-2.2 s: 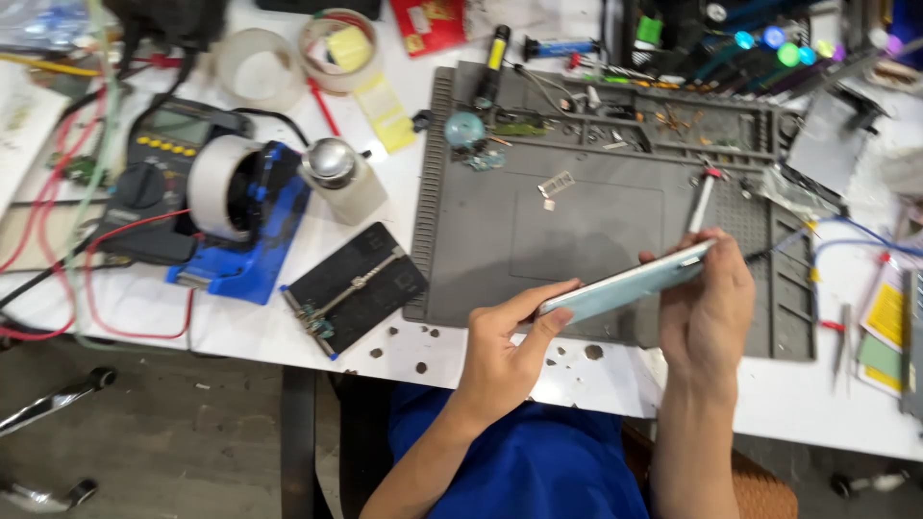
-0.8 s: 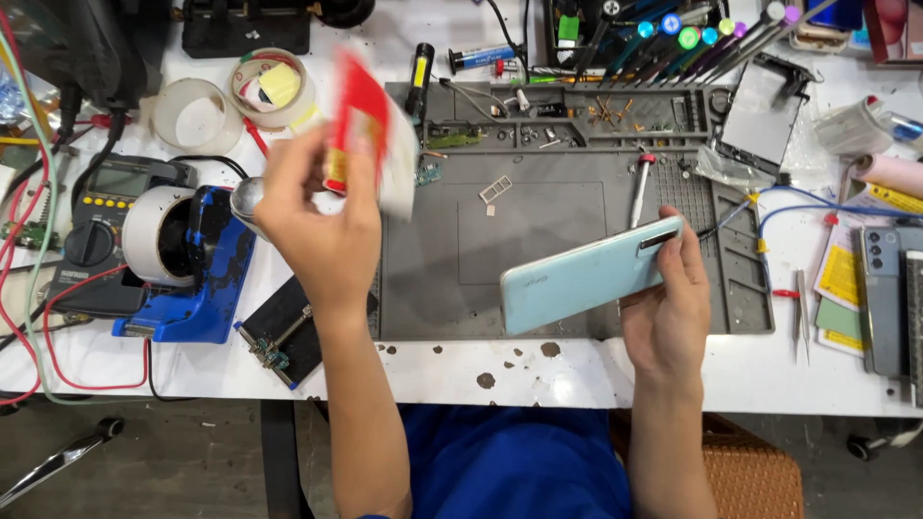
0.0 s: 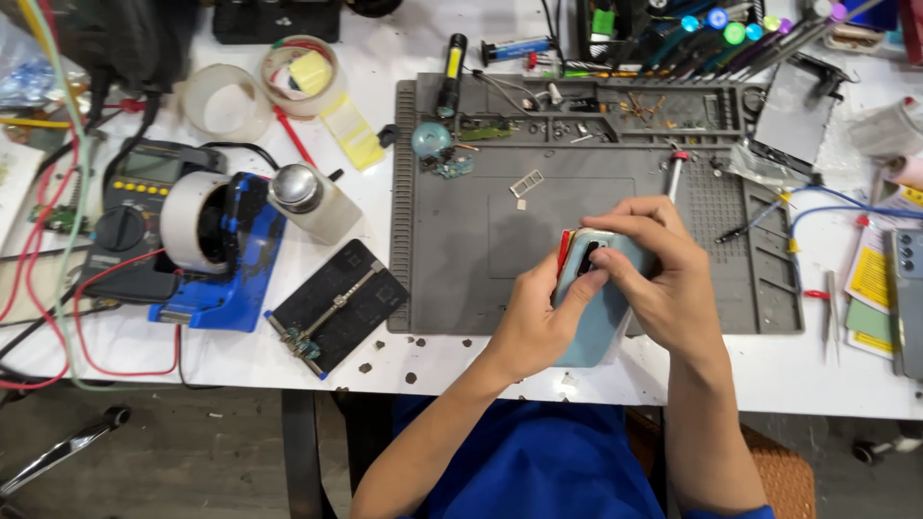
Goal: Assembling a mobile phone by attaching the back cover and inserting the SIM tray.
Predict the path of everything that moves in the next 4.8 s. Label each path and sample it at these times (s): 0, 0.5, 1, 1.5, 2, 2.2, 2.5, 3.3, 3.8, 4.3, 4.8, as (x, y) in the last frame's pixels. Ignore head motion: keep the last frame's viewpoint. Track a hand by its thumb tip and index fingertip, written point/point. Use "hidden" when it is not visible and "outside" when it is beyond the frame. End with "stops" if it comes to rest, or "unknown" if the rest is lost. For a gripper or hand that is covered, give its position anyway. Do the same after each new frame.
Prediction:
light blue phone: (594, 300) (581, 322) (582, 425) (594, 457) (575, 444) (582, 449) (574, 445) (599, 418) (617, 256) (606, 215) (550, 260)
red and white padded sleeve: (565, 252) (547, 276) (545, 383) (579, 424) (552, 391) (561, 400) (553, 388) (573, 378) (602, 220) (594, 179) (566, 184)
left hand: (606, 258)/(592, 286) (602, 295)/(563, 318) (573, 392)/(563, 407) (576, 453)/(590, 436) (550, 421)/(562, 422) (559, 430)/(574, 429) (542, 422)/(555, 435) (568, 429)/(575, 392) (538, 298)/(535, 270) (534, 267)/(525, 244) (526, 208)/(522, 187)
right hand: (592, 249)/(589, 216) (627, 242)/(604, 242) (619, 367)/(598, 368) (626, 439)/(612, 422) (623, 412)/(586, 392) (628, 416)/(603, 398) (617, 428)/(575, 402) (661, 386)/(628, 379) (688, 226)/(649, 239) (688, 210)/(650, 193) (570, 265)/(592, 170)

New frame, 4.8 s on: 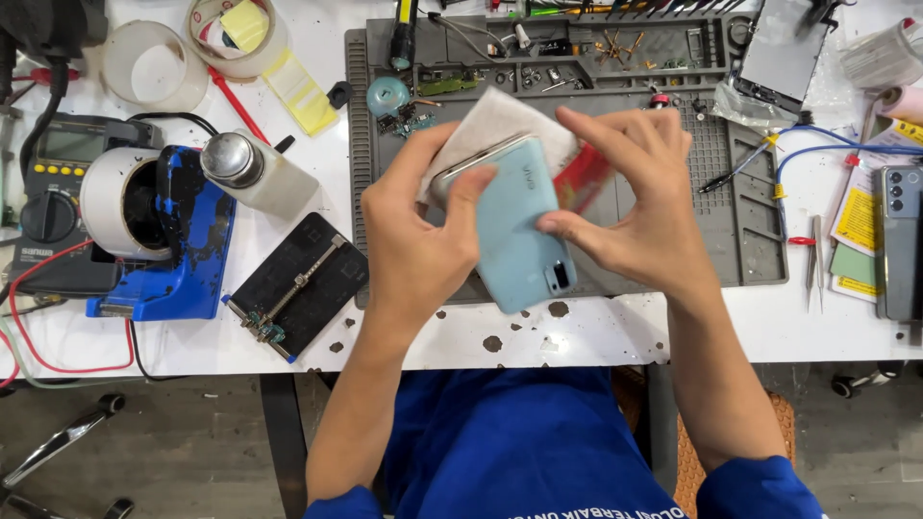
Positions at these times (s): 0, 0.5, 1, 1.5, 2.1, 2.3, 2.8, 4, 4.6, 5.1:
light blue phone: (516, 221) (529, 212) (556, 214) (593, 254) (580, 266) (576, 270) (567, 279) (617, 272) (657, 209) (604, 202)
red and white padded sleeve: (526, 133) (540, 111) (556, 161) (562, 235) (567, 260) (562, 262) (577, 224) (637, 223) (636, 206) (567, 153)
left hand: (485, 164)/(479, 140) (517, 142)/(512, 167) (520, 186)/(524, 175) (527, 233)/(553, 224) (566, 316)/(542, 258) (563, 289)/(535, 262) (524, 283)/(530, 231) (602, 319)/(580, 295) (623, 271)/(616, 211) (591, 202)/(581, 183)
right hand: (538, 225)/(559, 116) (561, 190)/(575, 157) (578, 220)/(598, 194) (565, 257)/(597, 238) (586, 278)/(599, 243) (592, 270)/(595, 243) (596, 299)/(620, 263) (655, 198)/(618, 203) (686, 217)/(616, 234) (658, 174)/(629, 158)

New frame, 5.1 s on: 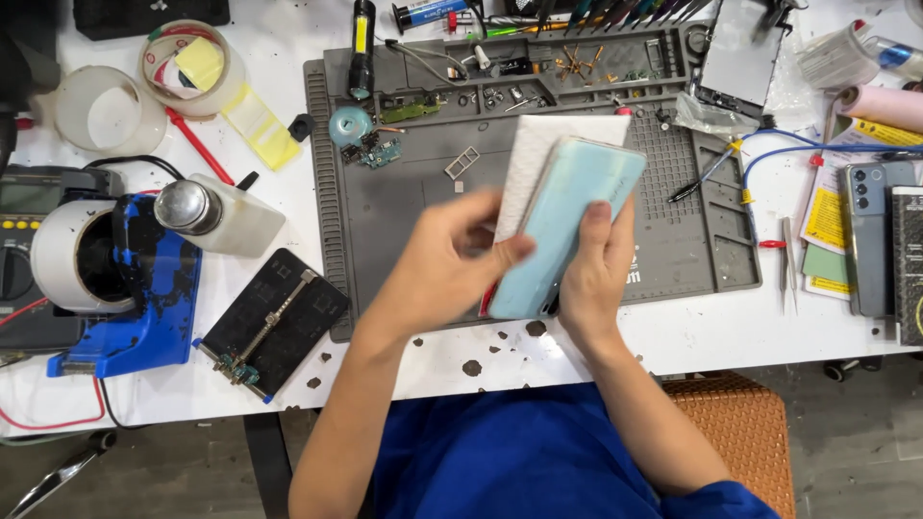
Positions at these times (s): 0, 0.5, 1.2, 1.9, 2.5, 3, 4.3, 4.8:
light blue phone: (565, 228) (539, 237) (484, 254) (458, 232) (483, 257) (472, 272) (459, 229) (452, 229)
red and white padded sleeve: (525, 180) (484, 195) (510, 234) (484, 225) (467, 154) (490, 248) (474, 225) (472, 223)
left hand: (550, 232)/(542, 209) (517, 210)/(511, 186) (460, 167)/(477, 217) (419, 171)/(439, 211) (428, 176)/(456, 218) (448, 189)/(472, 237) (424, 174)/(458, 226) (416, 185)/(441, 226)
right hand: (616, 198)/(589, 180) (563, 197)/(549, 192) (490, 293)/(502, 230) (486, 313)/(491, 254) (513, 237)/(505, 232) (459, 289)/(490, 237) (468, 333)/(490, 270) (476, 326)/(499, 269)

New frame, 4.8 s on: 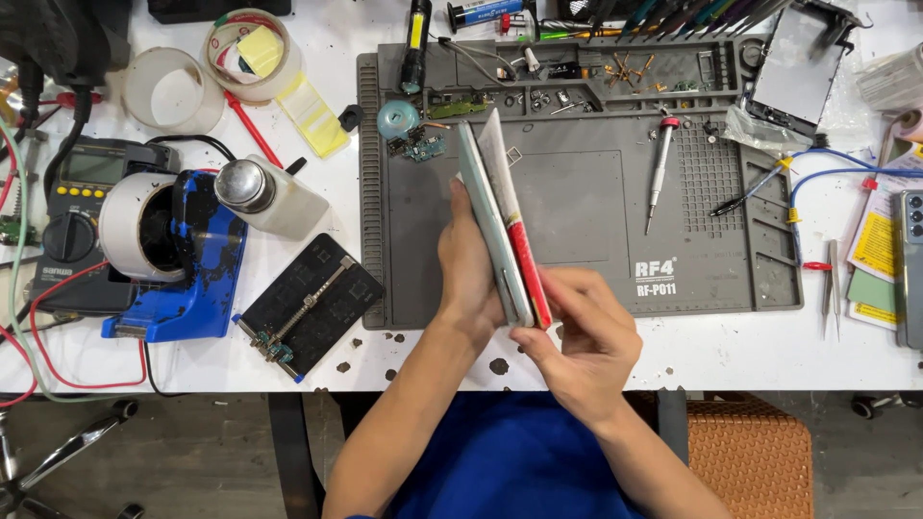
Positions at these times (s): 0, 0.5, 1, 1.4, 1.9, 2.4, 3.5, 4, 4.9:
light blue phone: (495, 228) (508, 223) (506, 222) (484, 249) (470, 259) (470, 265) (468, 264) (463, 265) (433, 232)
red and white padded sleeve: (515, 223) (529, 223) (528, 221) (505, 241) (497, 253) (502, 260) (508, 249) (496, 239) (493, 249)
left hand: (460, 182)/(481, 225) (482, 187)/(515, 218) (480, 191)/(513, 218) (439, 197)/(489, 219) (415, 215)/(485, 244) (437, 216)/(482, 242) (466, 238)/(492, 227) (464, 233)/(493, 224) (450, 255)/(484, 213)
right hand: (513, 325)/(541, 270) (518, 329)/(557, 265) (517, 323)/(553, 269) (528, 342)/(550, 316) (546, 367)/(548, 317) (554, 364)/(551, 323) (612, 302)/(558, 300) (579, 274)/(568, 249) (534, 328)/(548, 300)

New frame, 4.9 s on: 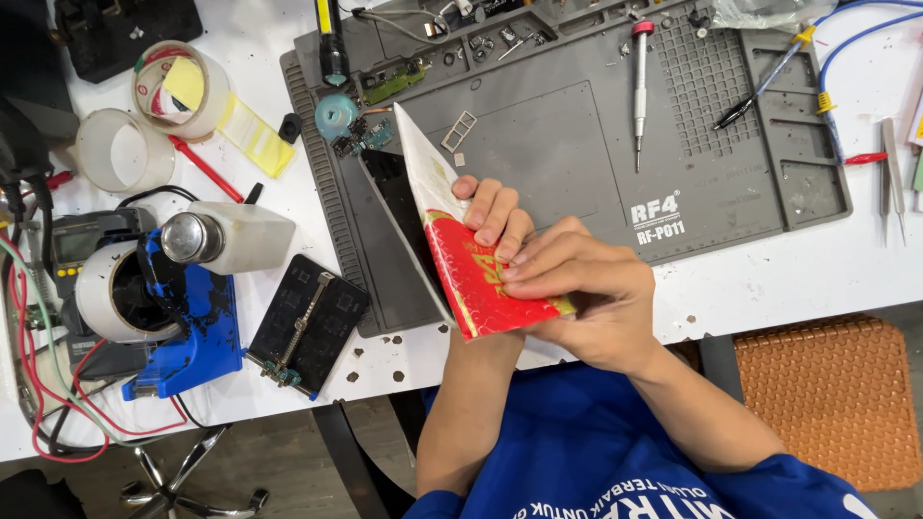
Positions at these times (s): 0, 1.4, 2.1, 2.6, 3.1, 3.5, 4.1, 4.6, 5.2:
light blue phone: (407, 228) (480, 230) (560, 287) (592, 399) (609, 393) (598, 364) (641, 291) (630, 274) (618, 242)
red and white padded sleeve: (461, 238) (505, 213) (547, 271) (540, 336) (550, 338) (549, 322) (609, 255) (598, 247) (590, 217)
left hand: (431, 247)/(457, 193) (417, 204)/(481, 229) (509, 313)/(524, 265) (506, 335)/(513, 319) (515, 343)/(534, 319) (534, 343)/(539, 308) (617, 327)/(594, 279) (596, 295)/(590, 262) (563, 250)/(558, 266)
right hand: (506, 326)/(517, 292) (508, 293)/(519, 232) (639, 297)/(572, 274) (629, 411)/(573, 357) (576, 405)/(582, 336) (558, 395)/(583, 316) (626, 185)/(618, 188) (617, 188)/(601, 177) (634, 247)/(629, 202)

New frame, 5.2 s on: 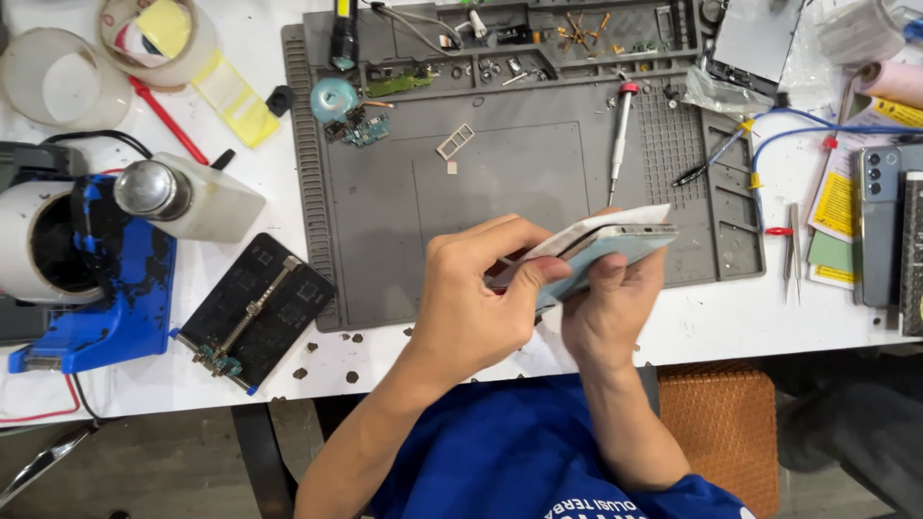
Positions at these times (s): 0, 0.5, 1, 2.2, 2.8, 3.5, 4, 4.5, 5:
light blue phone: (598, 259) (588, 286) (619, 328) (685, 396) (664, 297) (591, 196) (582, 215) (636, 231) (617, 275)
red and white padded sleeve: (584, 231) (581, 235) (572, 328) (641, 346) (634, 292) (556, 125) (560, 131) (613, 210) (604, 205)
left hand: (563, 254)/(556, 269) (566, 257)/(530, 287) (597, 255)/(579, 300) (675, 403)/(666, 359) (661, 391)/(633, 302) (540, 137)/(530, 170) (541, 121)/(541, 161) (587, 349)/(588, 280) (597, 303)/(574, 255)
right hand: (619, 263)/(608, 227) (619, 268)/(626, 227) (638, 242)/(604, 221) (669, 321)/(638, 317) (652, 318)/(654, 269) (568, 153)/(611, 134) (562, 162)/(602, 137) (617, 152)/(591, 143) (591, 170)/(581, 166)

